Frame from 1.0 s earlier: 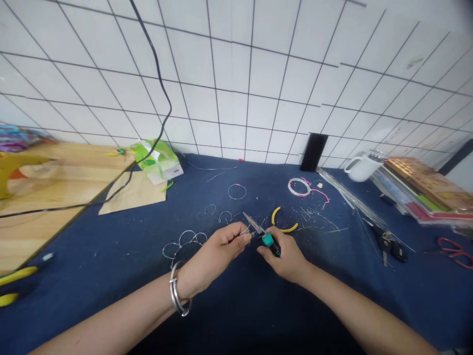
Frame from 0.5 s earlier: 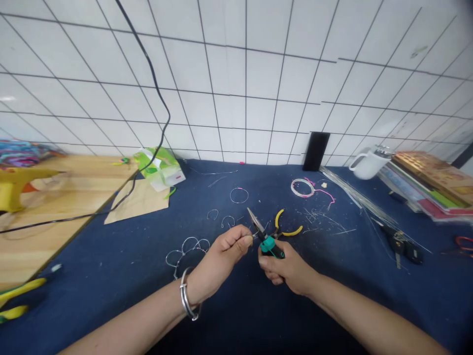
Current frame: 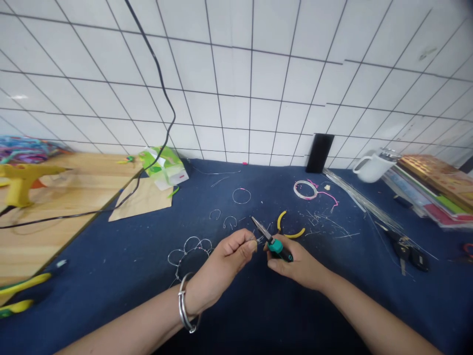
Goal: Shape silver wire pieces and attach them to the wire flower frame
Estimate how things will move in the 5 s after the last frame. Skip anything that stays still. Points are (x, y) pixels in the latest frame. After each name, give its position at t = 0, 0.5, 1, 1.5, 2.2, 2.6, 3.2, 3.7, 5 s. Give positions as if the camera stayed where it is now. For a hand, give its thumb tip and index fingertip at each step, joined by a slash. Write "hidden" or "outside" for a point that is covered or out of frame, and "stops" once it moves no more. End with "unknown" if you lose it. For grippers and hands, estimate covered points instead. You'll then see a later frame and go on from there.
teal-handled needle-nose pliers: (273, 245) (274, 243) (271, 243) (272, 241) (282, 235) (282, 237) (281, 242) (281, 241) (276, 242)
bunch of short silver wire pieces: (256, 240) (255, 236) (255, 236) (255, 239) (260, 244) (259, 247) (267, 261) (268, 259) (260, 241)
left hand: (258, 241)/(254, 253) (256, 238)/(253, 250) (255, 239)/(253, 248) (256, 240)/(253, 251) (261, 246)/(258, 257) (262, 251)/(259, 265) (270, 266)/(267, 277) (270, 263)/(265, 276) (260, 245)/(268, 245)
right hand: (268, 263)/(270, 256) (268, 263)/(266, 252) (265, 259)/(267, 254) (266, 256)/(267, 251) (275, 252)/(276, 245) (275, 252)/(275, 240) (275, 255)/(272, 252) (275, 251)/(272, 247) (276, 264)/(271, 252)

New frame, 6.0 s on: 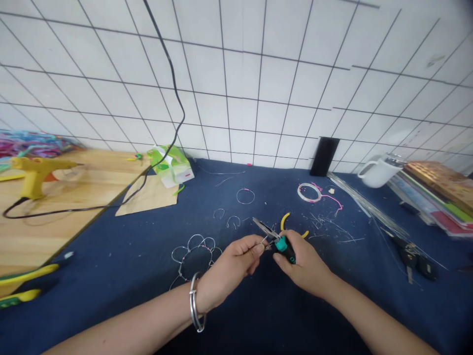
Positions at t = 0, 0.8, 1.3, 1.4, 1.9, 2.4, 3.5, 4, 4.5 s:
teal-handled needle-nose pliers: (279, 242) (281, 242) (280, 243) (281, 244) (280, 244) (280, 239) (278, 239) (278, 233) (299, 217)
left hand: (265, 245)/(271, 253) (266, 246)/(270, 253) (266, 246)/(269, 255) (265, 247)/(270, 256) (264, 242)/(269, 251) (265, 242)/(269, 252) (262, 239)/(265, 248) (262, 239)/(266, 251) (258, 235)/(265, 241)
right hand: (280, 256)/(279, 242) (281, 254)/(280, 242) (280, 255)/(279, 243) (283, 254)/(280, 242) (277, 257)/(276, 256) (280, 249)/(277, 241) (277, 251)/(275, 247) (284, 240)/(281, 230) (300, 226)/(303, 212)

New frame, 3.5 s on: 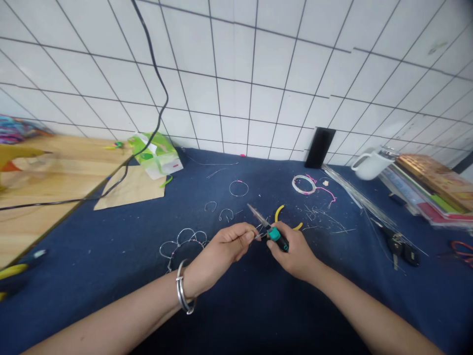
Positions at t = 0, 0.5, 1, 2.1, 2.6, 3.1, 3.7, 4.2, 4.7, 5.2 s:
teal-handled needle-nose pliers: (272, 232) (272, 225) (293, 209) (301, 208) stops
bunch of short silver wire pieces: (259, 232) (257, 231) (256, 226) (252, 227) (200, 183) (187, 185) (182, 182) (183, 181) (186, 180) (244, 236)
left hand: (256, 232)/(259, 242) (255, 232)/(260, 244) (252, 228)/(259, 234) (255, 235)/(254, 244) (204, 183)/(208, 187) (194, 189)/(198, 193) (191, 186)/(195, 187) (192, 184)/(198, 185) (194, 183)/(198, 186) (253, 246)/(256, 268)
right hand: (271, 244)/(269, 240) (278, 232)/(275, 222) (295, 217)/(298, 204) (257, 230)/(243, 213) (247, 222)/(239, 205) (243, 235)/(232, 228) (241, 241)/(229, 238) (241, 242)/(228, 241) (242, 239)/(230, 238) (247, 236)/(236, 227)

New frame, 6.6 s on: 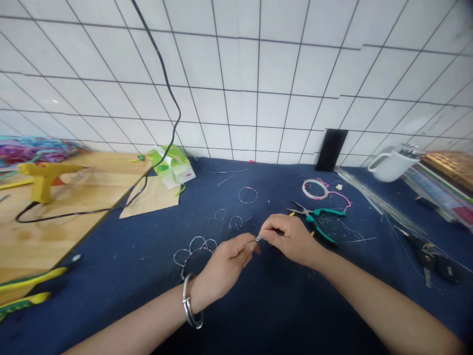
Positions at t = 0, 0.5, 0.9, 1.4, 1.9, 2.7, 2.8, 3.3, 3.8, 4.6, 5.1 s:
bunch of short silver wire pieces: (258, 239) (257, 236) (259, 239) (261, 236) (265, 246) (260, 239) (260, 238) (261, 242) (262, 246) (259, 240) (256, 237)
left hand: (256, 243)/(257, 257) (255, 241)/(259, 256) (257, 243)/(255, 256) (257, 243)/(261, 253) (261, 250)/(259, 263) (259, 242)/(257, 257) (260, 243)/(258, 256) (262, 249)/(262, 254) (262, 252)/(261, 254) (259, 247)/(257, 253) (257, 244)/(252, 251)
right hand: (263, 233)/(264, 240) (267, 217)/(260, 236) (262, 232)/(266, 241) (290, 233)/(286, 236) (277, 240)/(273, 247) (276, 240)/(271, 246) (277, 240)/(272, 246) (277, 242)/(274, 247) (276, 244)/(273, 249) (314, 241)/(313, 212) (325, 236)/(313, 210)

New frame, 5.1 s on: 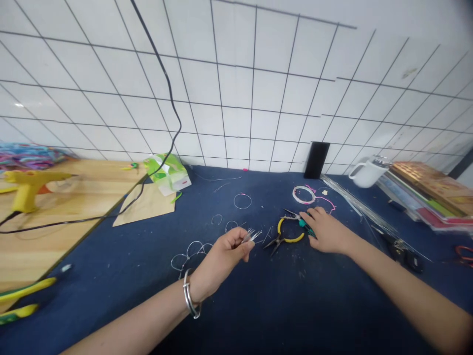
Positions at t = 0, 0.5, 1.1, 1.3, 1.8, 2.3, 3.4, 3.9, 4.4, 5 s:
teal-handled needle-nose pliers: (304, 223) (313, 207) (272, 218) (275, 217) (275, 232) (281, 237) (284, 234) (273, 250) (270, 248) (274, 242)
bunch of short silver wire pieces: (252, 236) (250, 233) (256, 240) (257, 239) (253, 234) (258, 243) stops
left hand: (253, 241)/(249, 249) (251, 240)/(247, 245) (257, 246)/(252, 251) (257, 245)/(254, 251) (250, 238)/(251, 250) (256, 248)/(254, 259) (255, 246)/(250, 258) stops
right hand: (313, 236)/(302, 213) (315, 220)/(305, 212) (267, 232)/(267, 224) (269, 233)/(268, 223) (277, 247)/(270, 236) (275, 249)/(275, 238) (286, 249)/(275, 238) (280, 263)/(273, 251) (276, 259)/(271, 250) (272, 253)/(274, 253)

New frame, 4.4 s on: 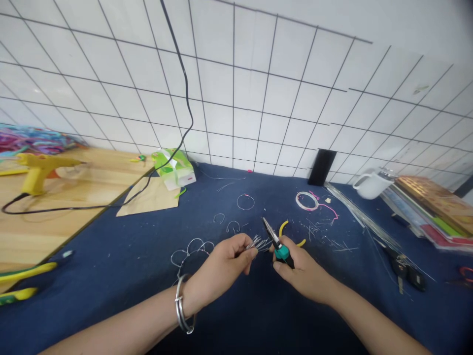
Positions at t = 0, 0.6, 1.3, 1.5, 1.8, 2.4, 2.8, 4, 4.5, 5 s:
teal-handled needle-nose pliers: (281, 251) (283, 251) (280, 251) (290, 238) (294, 230) (293, 239) (292, 242) (294, 238) (283, 244) (282, 245)
bunch of short silver wire pieces: (259, 244) (262, 243) (260, 242) (260, 243) (258, 240) (266, 252) (265, 250) (266, 250) (261, 241) (261, 244)
left hand: (257, 249)/(251, 262) (258, 248)/(253, 263) (256, 246)/(249, 258) (258, 246)/(252, 260) (255, 244)/(251, 256) (264, 256)/(261, 265) (265, 253)/(262, 262) (264, 255)/(258, 269) (259, 245)/(256, 261) (261, 247)/(258, 261)
right hand: (278, 264)/(274, 255) (274, 257)/(276, 257) (273, 261)/(276, 261) (289, 241)/(288, 238) (290, 236)/(290, 230) (280, 248)/(281, 246) (280, 250)/(281, 248) (283, 244)/(283, 240) (282, 257)/(276, 241) (280, 263)/(273, 248)

